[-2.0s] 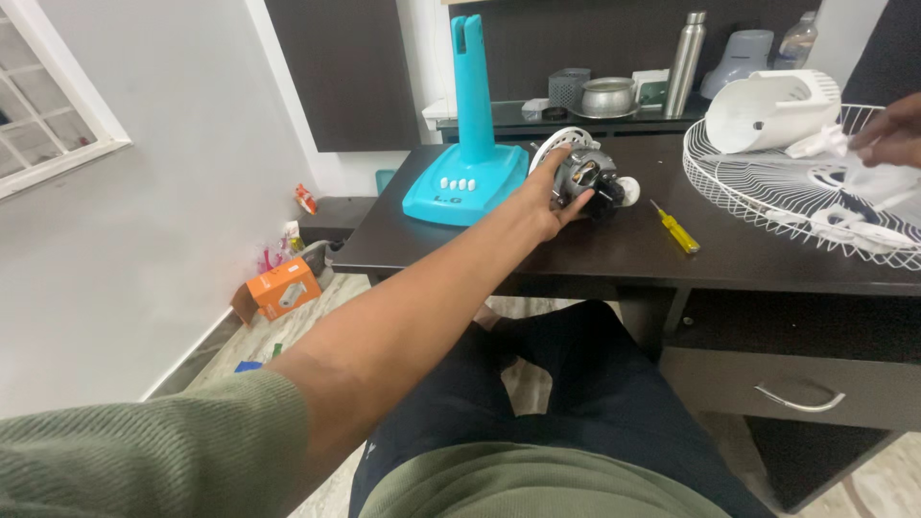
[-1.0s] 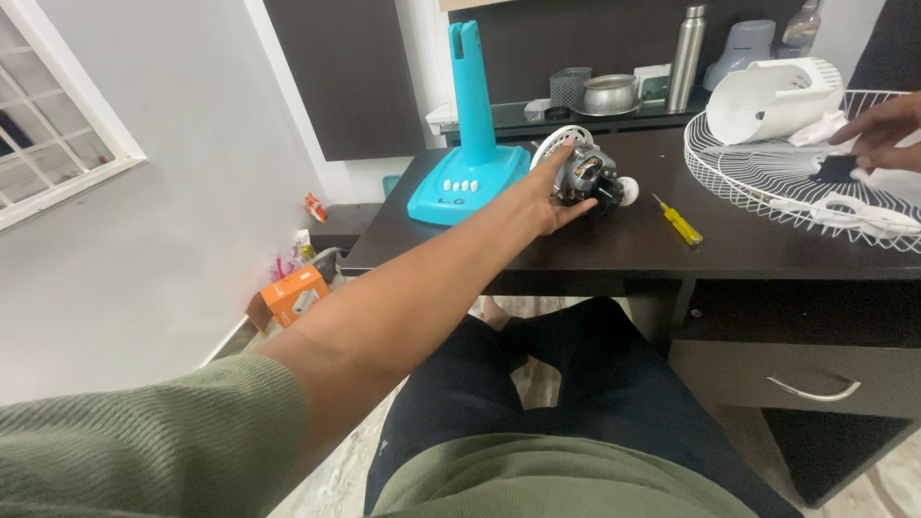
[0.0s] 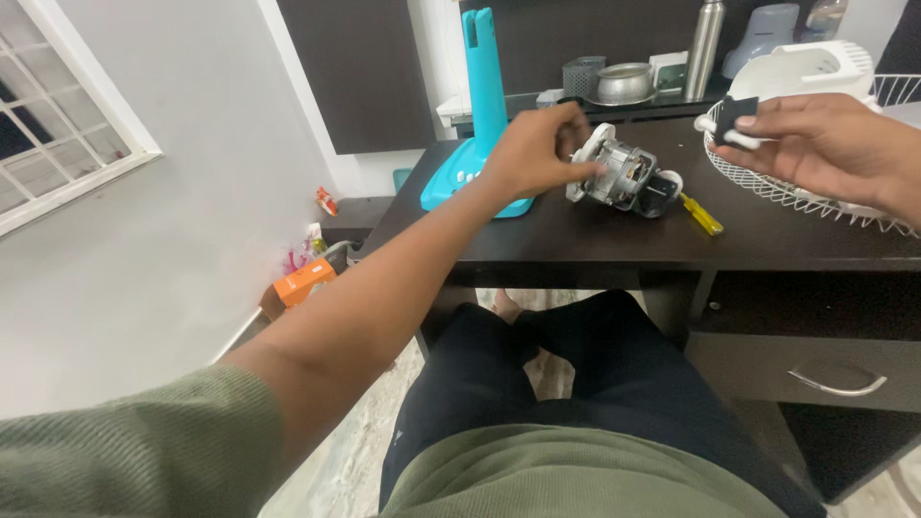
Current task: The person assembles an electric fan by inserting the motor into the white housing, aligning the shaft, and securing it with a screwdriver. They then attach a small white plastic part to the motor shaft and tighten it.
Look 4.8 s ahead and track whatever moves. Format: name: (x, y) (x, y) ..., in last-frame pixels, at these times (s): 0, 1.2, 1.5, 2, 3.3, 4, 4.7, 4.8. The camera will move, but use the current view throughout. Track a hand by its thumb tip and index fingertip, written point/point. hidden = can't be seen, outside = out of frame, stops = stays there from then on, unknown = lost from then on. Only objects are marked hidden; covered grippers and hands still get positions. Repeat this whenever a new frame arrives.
metal fan motor with white round faceplate: (622, 174) (628, 167) (624, 145) (624, 140) stops
black gearbox cover with white oscillation knob: (735, 124) (699, 130) (701, 120) (691, 120) (667, 132) (671, 123) stops
left hand: (597, 176)/(578, 141) (596, 197)/(620, 146) (602, 175)/(610, 134) (602, 167)/(611, 123) (604, 157)/(601, 142) stops
right hand: (741, 120)/(740, 132) (704, 140)/(715, 131) (707, 134)/(724, 123) (703, 131)/(710, 123) (677, 164)/(691, 145) (647, 162)/(688, 112) (711, 101)/(727, 86) (698, 100)/(721, 110)

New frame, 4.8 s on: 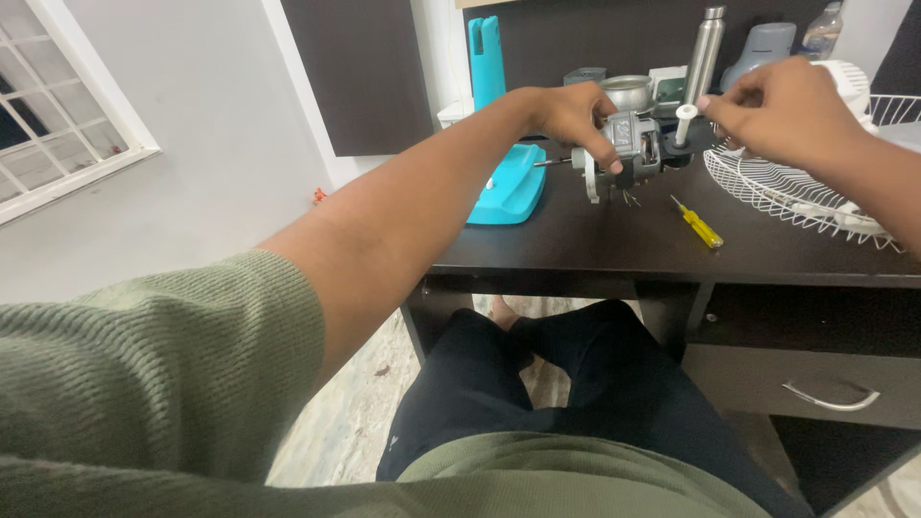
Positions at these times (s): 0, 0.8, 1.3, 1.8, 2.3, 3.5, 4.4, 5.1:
metal fan motor with white round faceplate: (629, 145) (630, 148) (626, 149) (626, 148) (617, 157) (625, 166) (635, 178) (646, 153)
black gearbox cover with white oscillation knob: (685, 134) (684, 133) (683, 141) (683, 138) (674, 144) (680, 158) (698, 185) (728, 131)
left hand: (610, 168)/(607, 152) (611, 168)/(607, 149) (605, 173)/(610, 147) (604, 173)/(612, 148) (598, 191)/(607, 156) (618, 209)/(622, 139) (603, 205)/(640, 154) (626, 178)/(631, 149)
right hand: (707, 112)/(729, 123) (681, 158)/(703, 109) (703, 169)/(713, 114) (705, 148)/(699, 107) (698, 151)/(691, 135) (707, 143)/(700, 138) (703, 197)/(709, 162) (752, 108)/(732, 112)

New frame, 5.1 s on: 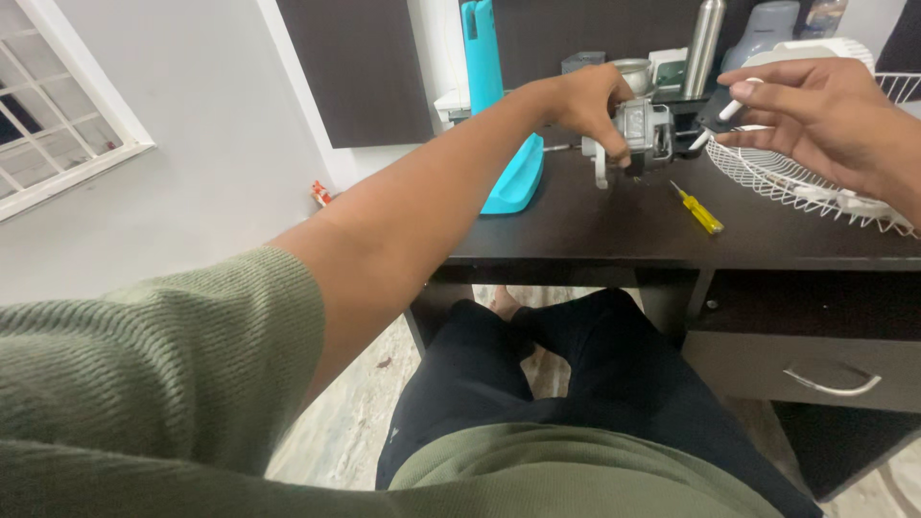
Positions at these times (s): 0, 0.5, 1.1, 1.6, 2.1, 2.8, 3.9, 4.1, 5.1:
metal fan motor with white round faceplate: (638, 135) (643, 133) (642, 132) (641, 133) (624, 145) (624, 152) (610, 169) stops
black gearbox cover with white oscillation knob: (719, 111) (713, 90) (697, 107) (696, 115) (676, 133) (674, 149) (663, 162) (665, 164) (659, 145)
left hand: (618, 162)/(623, 132) (621, 154)/(616, 139) (620, 153)/(619, 137) (619, 157)/(619, 139) (604, 184)/(609, 136) (605, 193)/(618, 129) (649, 148)/(654, 121) (652, 155)/(650, 144) (650, 144)/(631, 139)
right hand: (743, 87)/(724, 91) (725, 64)/(707, 69) (704, 126)/(702, 86) (692, 153)/(685, 108) (679, 169)/(666, 123) (673, 175)/(709, 129) (659, 186)/(677, 143) (659, 185)/(679, 144) (693, 165)/(696, 138)

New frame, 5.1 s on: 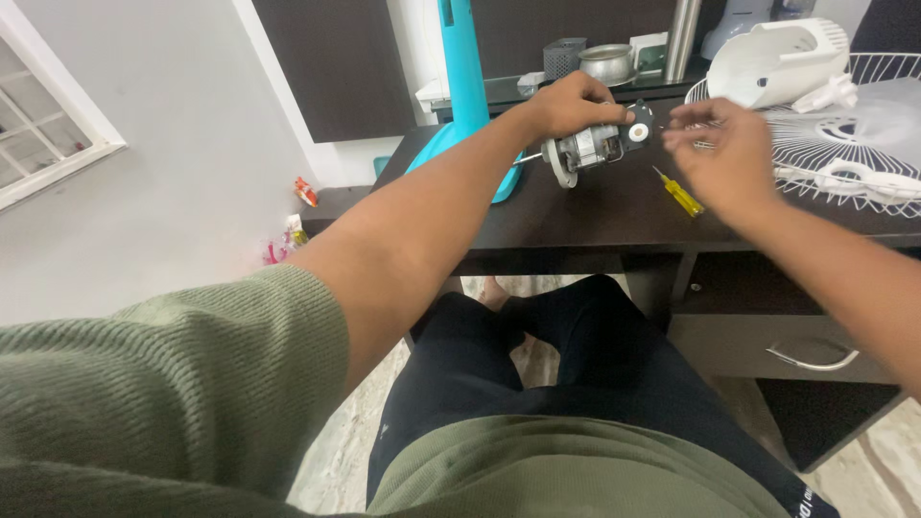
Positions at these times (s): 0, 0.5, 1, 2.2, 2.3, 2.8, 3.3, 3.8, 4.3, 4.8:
black gearbox cover with white oscillation knob: (639, 124) (636, 122) (636, 120) (640, 126) (644, 129) (649, 142) (643, 127) stops
right hand: (673, 143)/(676, 115) (759, 158)/(772, 150) (748, 160)/(750, 154) (751, 95)/(747, 99) (752, 89)/(748, 97) (758, 113)/(753, 118) (773, 107)/(770, 113) (766, 114)/(758, 109) (766, 114)/(757, 112) (759, 133)/(758, 122)

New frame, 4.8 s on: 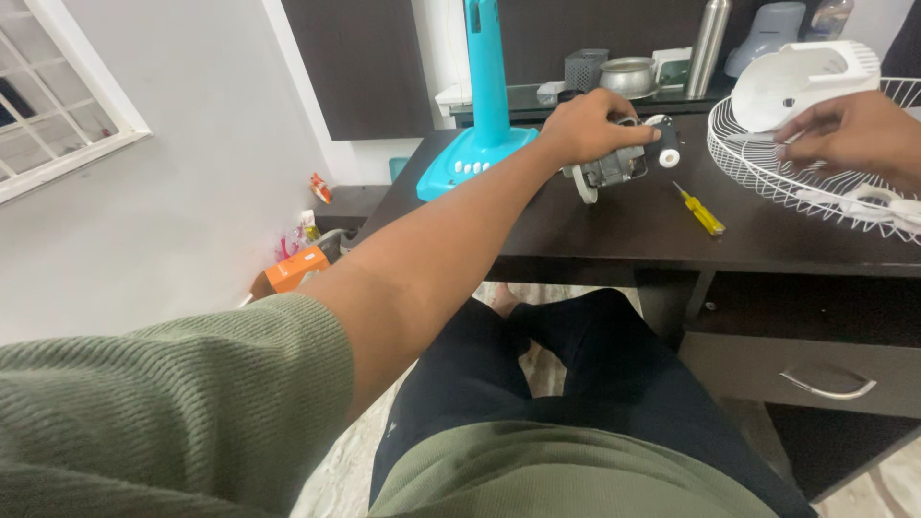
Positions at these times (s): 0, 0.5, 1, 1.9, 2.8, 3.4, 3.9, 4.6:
metal fan motor with white round faceplate: (609, 167) (607, 168) (613, 167) (614, 165) (622, 156) (625, 158) (618, 132) (611, 125)
black gearbox cover with white oscillation knob: (666, 144) (665, 146) (671, 146) (673, 144) (678, 153) (682, 159) (680, 105) (653, 65)
left hand: (657, 139)/(629, 120) (654, 142)/(627, 127) (656, 139)/(632, 126) (661, 138)/(630, 128) (608, 82)/(592, 93) (586, 208)/(596, 104) (617, 175)/(581, 118) (617, 103)/(596, 141)
right hand: (786, 155)/(785, 144) (772, 170)/(769, 168) (671, 138)/(683, 116) (681, 142)/(674, 133) (683, 151)/(681, 148) (690, 157)/(689, 139) (682, 103)/(676, 93) (656, 84)/(661, 76)

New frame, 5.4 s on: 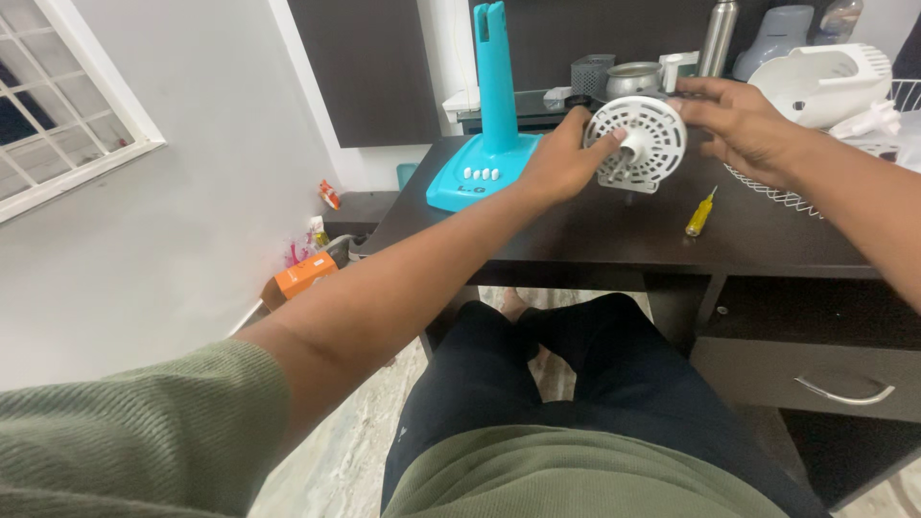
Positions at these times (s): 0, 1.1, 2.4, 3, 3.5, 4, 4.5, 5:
metal fan motor with white round faceplate: (635, 142) (648, 131) (628, 118) (627, 110) (645, 127) (655, 153) stops
black gearbox cover with white oscillation knob: (671, 78) (640, 67) (602, 64) (591, 78) (592, 108) (609, 129) stops
white plastic motor housing: (820, 86) (820, 86) (765, 77) (771, 37) (714, 34) (696, 31) (589, 55) (500, 83)
left hand: (626, 133)/(595, 128) (648, 162)/(620, 82) (635, 161)/(591, 84) (638, 138)/(587, 103) (662, 152)/(589, 134) (638, 189)/(607, 152) (579, 110)/(508, 47) (507, 137)/(437, 89)
right hand: (667, 111)/(681, 89) (660, 93)/(644, 79) (746, 92)/(759, 86) (773, 73)/(782, 67) (780, 21)/(775, 22) (746, 40)/(747, 48) (662, 92)/(653, 88) (628, 212)/(669, 105)

